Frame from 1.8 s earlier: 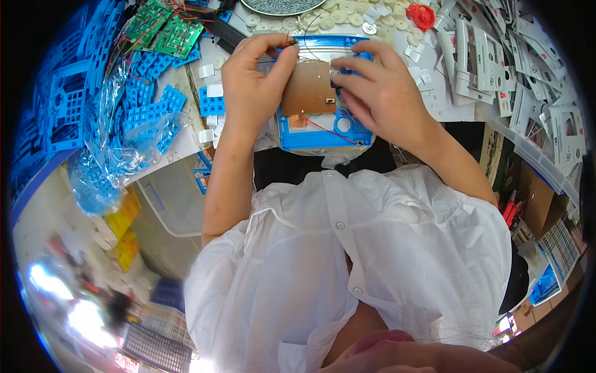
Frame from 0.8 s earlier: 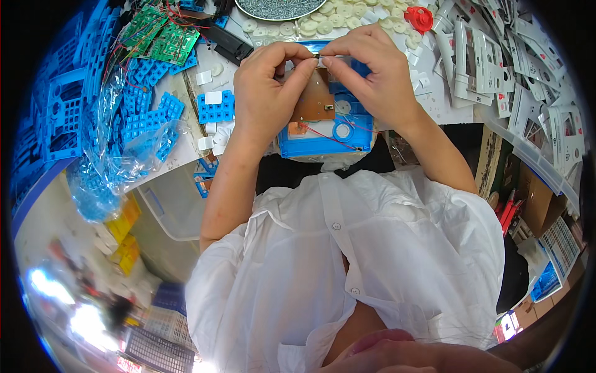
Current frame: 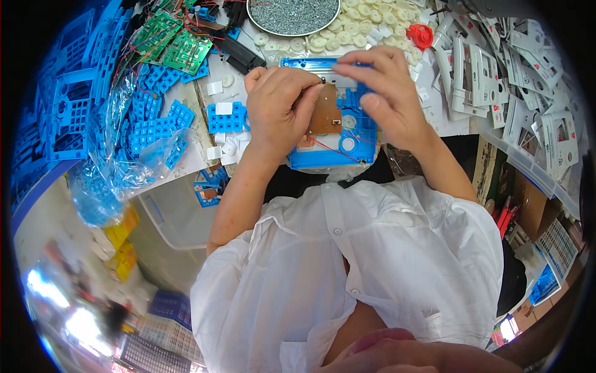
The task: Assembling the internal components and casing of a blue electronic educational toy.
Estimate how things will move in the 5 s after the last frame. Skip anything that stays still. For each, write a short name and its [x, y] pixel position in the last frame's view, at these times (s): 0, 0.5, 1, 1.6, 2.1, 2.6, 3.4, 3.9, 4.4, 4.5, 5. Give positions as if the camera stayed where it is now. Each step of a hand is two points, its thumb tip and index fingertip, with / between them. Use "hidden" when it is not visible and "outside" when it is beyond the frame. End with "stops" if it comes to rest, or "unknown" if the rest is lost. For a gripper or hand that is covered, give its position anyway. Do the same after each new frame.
black plastic roller module: hidden hidden hidden hidden outside [335, 99] [333, 94] [332, 86] [333, 91] [335, 89] [331, 100]
left hand: [320, 89]/[318, 86] [319, 91]/[315, 88] [321, 88]/[319, 85] [323, 85]/[320, 83] [301, 86]/[297, 82] [298, 89]/[295, 84] [301, 90]/[301, 85] [295, 89]/[291, 84] [307, 96]/[304, 90] stops
right hand: [354, 102]/[341, 69] outside outside outside outside [349, 101]/[348, 73] [356, 102]/[343, 69] [350, 89]/[333, 65] [352, 94]/[350, 71] [353, 101]/[350, 70] [354, 116]/[348, 85]

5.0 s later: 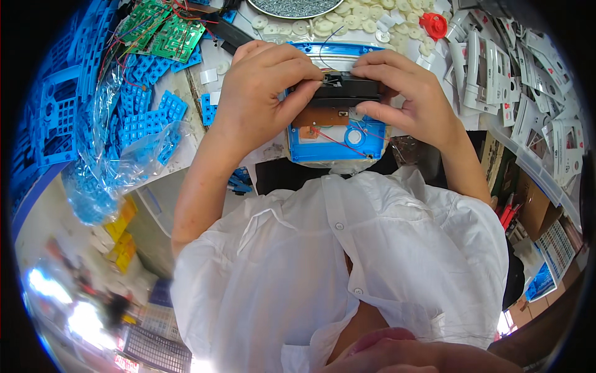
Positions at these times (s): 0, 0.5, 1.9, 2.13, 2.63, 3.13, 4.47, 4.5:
black plastic roller module: [339, 90] [335, 97] [331, 104] [331, 103] [336, 102] stops
gray electric screwdriver: hidden hidden hidden hidden hidden [491, 9] [486, 150] [488, 151]
left hand: [308, 83]/[312, 76] [314, 85]/[315, 79] [310, 86]/[304, 80] [312, 89]/[311, 81] outside [333, 57]/[331, 49] [330, 122]/[319, 91] [330, 122]/[320, 91]
right hand: [363, 107]/[358, 73] [361, 114]/[346, 78] [358, 117]/[336, 90] [360, 117]/[335, 85] [385, 108]/[383, 69] unknown

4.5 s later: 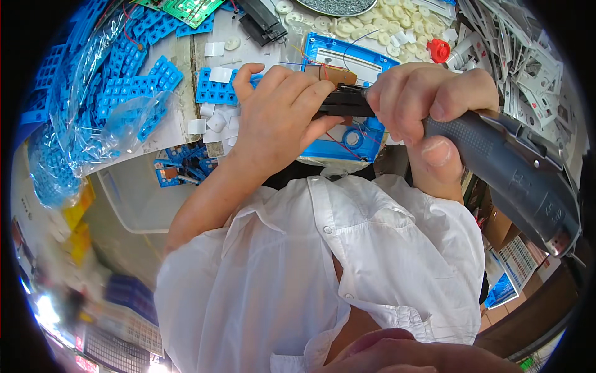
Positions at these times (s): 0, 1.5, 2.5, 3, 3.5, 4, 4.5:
black plastic roller module: [343, 102] [348, 98] [346, 100] [353, 99] [355, 53] [328, 17] [355, 38]
gray electric screwdriver: [498, 160] [509, 140] [497, 146] [523, 109] [532, 48] stops
left hand: [330, 120]/[329, 87] [335, 117]/[336, 85] [341, 120]/[337, 90] [341, 117]/[340, 86] [336, 53]/[323, 35] [328, 90]/[346, 68] [310, 107]/[318, 71]
right hand: [428, 170]/[440, 112] [461, 134]/[469, 89] [393, 121]/[421, 90] [468, 106]/[482, 28] [377, 74]/[381, 39] [366, 32]/[350, 6] [378, 49]/[365, 28]

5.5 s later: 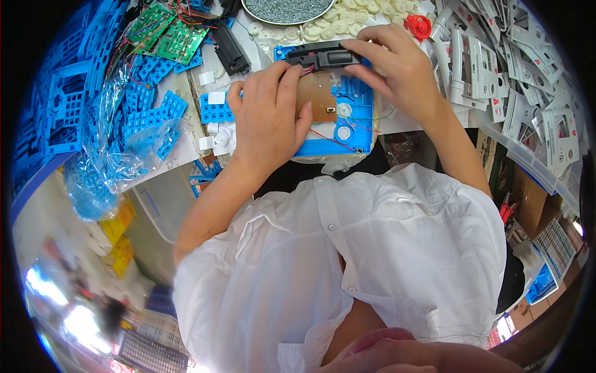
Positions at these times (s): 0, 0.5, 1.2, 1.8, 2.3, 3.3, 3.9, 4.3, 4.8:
blue toy casing with brown circuit board: [324, 103] [324, 103] [324, 103] [324, 103] [324, 103] [324, 103] [324, 103] [327, 104] [195, 213]
black plastic roller module: [325, 56] [322, 63] [329, 59] [329, 59] [329, 59] [329, 59] [329, 59] [335, 61] [144, 209]
gray electric screwdriver: hidden hidden hidden [518, 42] [528, 121] [498, 53] [464, 34] [499, 27] [504, 11]
left hand: [305, 106]/[301, 67] [303, 109]/[300, 71] [301, 86]/[299, 50] outside [354, 107]/[348, 98] [334, 74]/[340, 64] [333, 77]/[340, 69] [334, 71]/[336, 44] [164, 213]/[133, 189]
right hand: [353, 70]/[346, 40] [352, 75]/[350, 56] [457, 100]/[473, 77] unknown

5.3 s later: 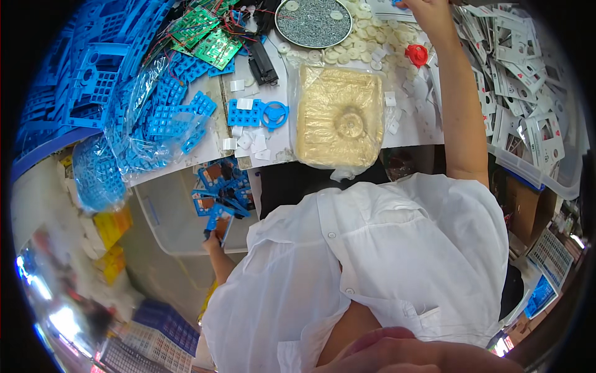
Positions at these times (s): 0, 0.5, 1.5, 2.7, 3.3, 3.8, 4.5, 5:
blue toy casing with brown circuit board: [219, 224] [213, 191] [236, 184] hidden hidden hidden hidden hidden
gray electric screwdriver: [487, 16] [491, 3] [491, 3] [491, 3] [491, 3] [491, 3] [491, 3] hidden
blue wheel-shaped knob: [399, 4] [385, 31] [344, 114] [352, 117] [354, 117] [354, 117] hidden hidden
empty blue toy casing frame: hidden hidden hidden hidden [119, 20] [260, 61] [329, 119] [316, 121]
white printed faceplate: hidden hidden hidden hidden [502, 87] [477, 106] [331, 119] [318, 125]
left hand: [213, 227]/[215, 232] [209, 204]/[206, 206] [348, 129]/[340, 99] [339, 169]/[355, 127] [114, 9]/[109, 9] [179, 53]/[203, 47] [291, 102]/[304, 85] [273, 107]/[287, 82]
right hand: outside outside [361, 122]/[359, 100] [456, 73]/[459, 54] [519, 89]/[523, 70] [492, 150]/[509, 130] [318, 183]/[309, 183] [360, 119]/[363, 118]

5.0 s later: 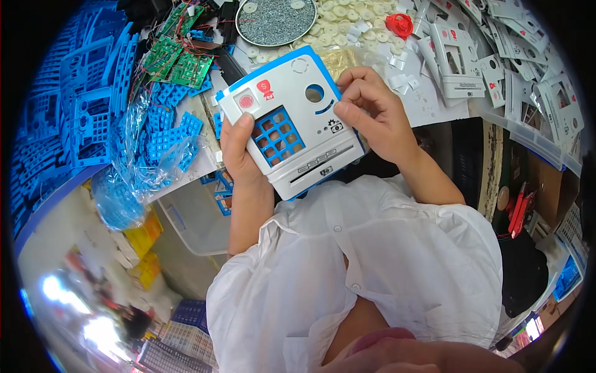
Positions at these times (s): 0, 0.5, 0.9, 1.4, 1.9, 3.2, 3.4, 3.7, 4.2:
empty blue toy casing frame: [291, 123] [291, 113] [284, 116] [277, 120] [267, 129] [276, 121] [297, 69] [293, 106] [327, 116]
white printed faceplate: [293, 127] [293, 118] [288, 123] [283, 133] [274, 144] [279, 130] [292, 92] [291, 109] [325, 118]
left hand: [243, 120]/[257, 89] [247, 109]/[252, 86] [253, 119]/[245, 97] [247, 145]/[228, 115] [249, 164]/[212, 127] [252, 137]/[245, 130] [205, 122]/[225, 99] [253, 111]/[240, 75] [298, 127]/[271, 97]
right hand: [337, 112]/[342, 110] [341, 100]/[345, 107] [336, 107]/[337, 78] [332, 127]/[332, 94] [327, 137]/[321, 107] [324, 125]/[320, 72] [344, 121]/[340, 69] [369, 117]/[359, 79] [362, 98]/[360, 62]

